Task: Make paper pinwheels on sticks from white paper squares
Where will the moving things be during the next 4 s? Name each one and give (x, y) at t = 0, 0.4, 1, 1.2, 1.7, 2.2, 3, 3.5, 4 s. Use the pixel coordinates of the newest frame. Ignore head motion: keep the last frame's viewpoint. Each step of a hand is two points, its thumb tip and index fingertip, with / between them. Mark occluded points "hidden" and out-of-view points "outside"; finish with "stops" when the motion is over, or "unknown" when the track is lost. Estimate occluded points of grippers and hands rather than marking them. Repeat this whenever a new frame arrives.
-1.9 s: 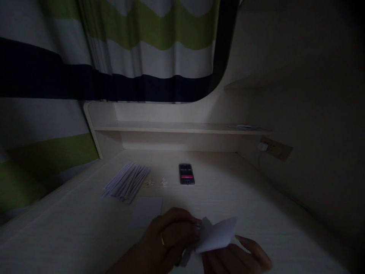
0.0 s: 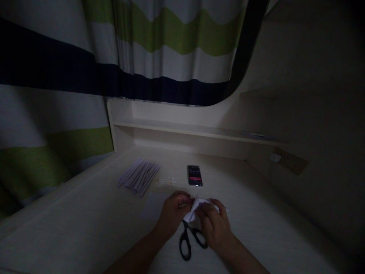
white paper pinwheel on a stick: (197, 206) (198, 207) (199, 207) (199, 206) (197, 205) (194, 201) (192, 205) (192, 204) (197, 199)
left hand: (192, 205)/(193, 205) (191, 207)/(195, 208) (191, 203)/(193, 208) (191, 203)/(193, 207) (191, 204)/(192, 205) (183, 193)/(186, 192) (180, 195)/(175, 181) (178, 190)/(176, 175) (199, 208)/(200, 201)
right hand: (204, 218)/(196, 215) (203, 219)/(196, 216) (200, 214)/(197, 214) (198, 211)/(197, 212) (199, 212)/(197, 208) (208, 220)/(209, 226) (198, 226)/(201, 234) (196, 229)/(198, 236) (197, 216)/(194, 223)

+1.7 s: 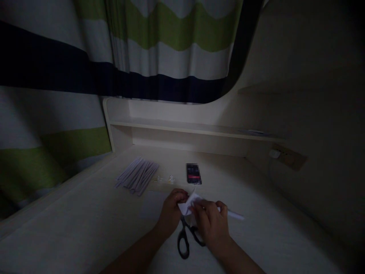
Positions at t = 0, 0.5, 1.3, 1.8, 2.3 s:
left hand: (188, 203)/(189, 204) (180, 192)/(183, 190) (177, 194)/(172, 179) (175, 189)/(173, 174) (196, 206)/(197, 200)
right hand: (196, 211)/(194, 206) (205, 218)/(207, 224) (195, 224)/(198, 233) (193, 228)/(195, 235) (194, 215)/(191, 222)

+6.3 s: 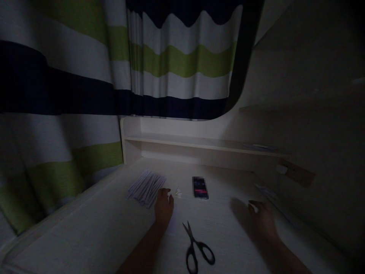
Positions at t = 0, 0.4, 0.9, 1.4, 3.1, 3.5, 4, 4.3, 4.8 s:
white paper square: (169, 222) (169, 222) (169, 222) (169, 222) (169, 222) (160, 223) (160, 222) (161, 221) (185, 203)
left hand: (170, 196)/(171, 190) (155, 192)/(157, 192) (165, 197)/(166, 197) (174, 241)/(174, 216) (161, 196)/(163, 196) (161, 196)/(163, 196) (161, 196)/(163, 196) (155, 192)/(158, 189) (171, 190)/(179, 204)
right hand: (248, 202)/(248, 201) (204, 216)/(200, 218) (199, 217)/(194, 220) unknown

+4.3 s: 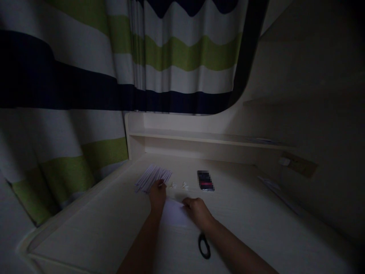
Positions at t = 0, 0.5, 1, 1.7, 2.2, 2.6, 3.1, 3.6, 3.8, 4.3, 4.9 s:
white paper square: (175, 211) (197, 193) (200, 197) (195, 190) (203, 194) (211, 197) (210, 194) (213, 195) (212, 196) (187, 177) (188, 178)
black-handled scissors: (203, 239) (203, 239) (203, 239) (209, 229) (218, 196) (214, 221) (222, 211) (231, 196) (231, 195) (212, 204) (210, 206)
left hand: (165, 185)/(166, 182) (181, 183)/(189, 196) unknown
right hand: (187, 206)/(181, 205) (207, 200)/(202, 198) (212, 209)/(205, 205) (221, 232)/(212, 227) (228, 207)/(219, 201) (213, 214)/(207, 209) (213, 209)/(211, 204) (220, 201)/(223, 193) (222, 199)/(224, 192) (213, 208)/(206, 207) (211, 212)/(204, 211)

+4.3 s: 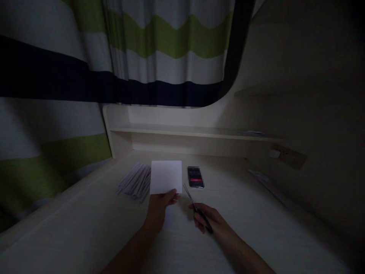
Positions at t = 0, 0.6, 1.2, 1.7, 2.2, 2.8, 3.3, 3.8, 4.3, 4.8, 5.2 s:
white paper square: (167, 177) (168, 179) (170, 179) (170, 179) (170, 179) (170, 179) (170, 179) (173, 181) (175, 183) stops
left hand: (176, 190)/(176, 191) (179, 192)/(178, 191) (180, 193)/(180, 194) (180, 193)/(180, 194) (180, 194)/(181, 193) (180, 194)/(180, 193) (181, 194)/(180, 193) (183, 196)/(182, 193) (185, 198)/(184, 193) stops
right hand: (195, 212)/(190, 210) (193, 217)/(187, 214) stops

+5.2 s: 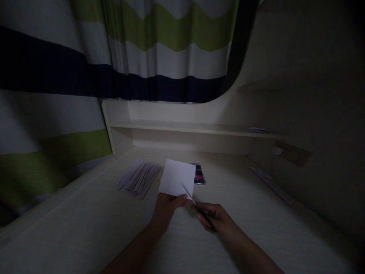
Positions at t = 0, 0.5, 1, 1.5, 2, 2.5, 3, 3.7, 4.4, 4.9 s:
white paper square: (178, 180) (176, 180) (175, 182) (188, 197) (196, 207) (201, 190) (177, 177) (172, 175) stops
black-handled scissors: (196, 205) (196, 206) (195, 209) (218, 190) (215, 196) (224, 194) (206, 199) (193, 209) stops
left hand: (188, 195)/(187, 192) (179, 188)/(179, 184) (178, 198)/(175, 186) (183, 197)/(185, 192) (189, 201)/(192, 202) (201, 207)/(203, 203) (186, 192)/(187, 196) (181, 188)/(183, 193) stops
right hand: (195, 215)/(189, 208) (195, 215)/(189, 209) (192, 220)/(189, 216) (215, 190)/(210, 187) (207, 204)/(211, 195) (215, 193)/(221, 190) (201, 200)/(197, 197) (192, 214)/(186, 212) stops

